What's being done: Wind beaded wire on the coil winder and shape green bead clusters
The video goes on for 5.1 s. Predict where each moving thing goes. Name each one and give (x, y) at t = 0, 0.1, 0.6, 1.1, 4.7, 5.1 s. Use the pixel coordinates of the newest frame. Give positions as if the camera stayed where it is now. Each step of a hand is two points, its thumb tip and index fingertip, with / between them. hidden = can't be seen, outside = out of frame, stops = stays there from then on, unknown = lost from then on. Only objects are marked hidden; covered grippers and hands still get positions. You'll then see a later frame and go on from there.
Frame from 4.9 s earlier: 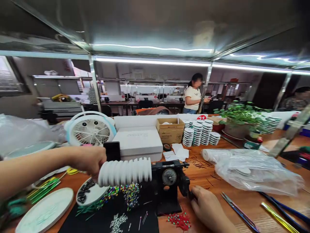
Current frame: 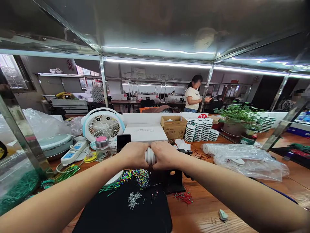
black winder crank handle: (196, 178) (196, 178) (196, 178) (196, 178) (194, 172) (198, 172)
left hand: (152, 167)/(149, 154) (152, 168)/(149, 153) (154, 167)/(152, 153) (157, 168)/(156, 151) (119, 168)/(115, 177) unknown
right hand: (153, 167)/(152, 152) (154, 169)/(152, 150) (158, 168)/(157, 151) (159, 168)/(159, 151) (197, 174)/(192, 172) (204, 177)/(198, 170)

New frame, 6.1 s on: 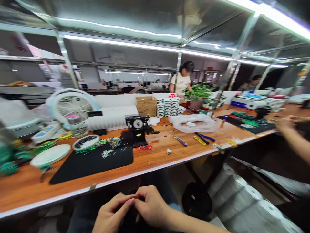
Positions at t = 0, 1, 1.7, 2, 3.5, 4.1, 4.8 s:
green bead cluster: (45, 169) (45, 169) (38, 173) (34, 173) (104, 204) (101, 203) (108, 208)
left hand: (133, 202)/(136, 202) (103, 184)/(104, 192) (41, 169)/(27, 180) (48, 175)/(41, 183) (110, 202)/(111, 208) (108, 202)/(104, 219) (114, 208)/(115, 208)
right hand: (130, 202)/(131, 208) (142, 215)/(142, 210) (111, 226)/(121, 228) unknown

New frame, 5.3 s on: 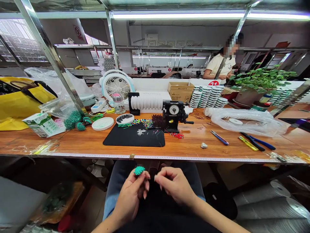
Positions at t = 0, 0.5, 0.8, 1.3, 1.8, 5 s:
green bead cluster: (139, 171) (147, 176) (143, 173) (136, 171) (137, 171) hidden
left hand: (145, 171)/(146, 175) (154, 178)/(153, 184) (150, 176)/(149, 182) (144, 173)/(141, 180) (144, 173)/(141, 179) unknown
right hand: (155, 180)/(157, 188) (152, 173)/(152, 179) (153, 174)/(153, 179) (160, 187)/(161, 186) (159, 188)/(160, 186) unknown

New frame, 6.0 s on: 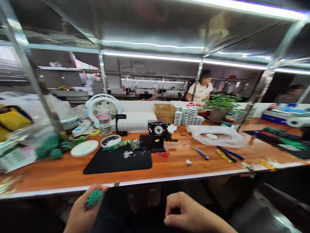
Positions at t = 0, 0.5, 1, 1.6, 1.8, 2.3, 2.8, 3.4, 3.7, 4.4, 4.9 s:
green bead cluster: (94, 198) (123, 212) (108, 152) (115, 203) (117, 206) (116, 207) (115, 209) (117, 212) (122, 215) (123, 206) (127, 205)
left hand: (108, 195)/(103, 197) (139, 206)/(138, 218) (112, 149)/(108, 152) (132, 198)/(126, 218) (132, 197)/(122, 224) (131, 198)/(129, 214) (129, 198)/(130, 210) (130, 200)/(131, 209) (137, 205)/(135, 212) (136, 208)/(137, 209) (133, 207)/(132, 216)
right hand: (167, 226)/(167, 225) (136, 218)/(136, 214) (139, 227)/(145, 230) (137, 202)/(139, 208) (136, 211)/(138, 220) (135, 213)/(136, 216) (136, 212)/(137, 215) (135, 205)/(136, 211) (137, 200)/(136, 209) (138, 203)/(141, 210) (135, 202)/(137, 209)

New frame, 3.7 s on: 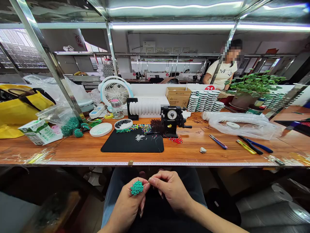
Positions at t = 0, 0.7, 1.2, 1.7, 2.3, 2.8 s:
green bead cluster: (137, 188) (138, 181) (141, 181) (138, 179) (139, 180) (144, 182)
right hand: (150, 178)/(150, 185) (152, 181)/(154, 187) (149, 180)/(151, 186) (149, 199)/(150, 203) (149, 187)/(151, 194) (149, 195)/(148, 200)

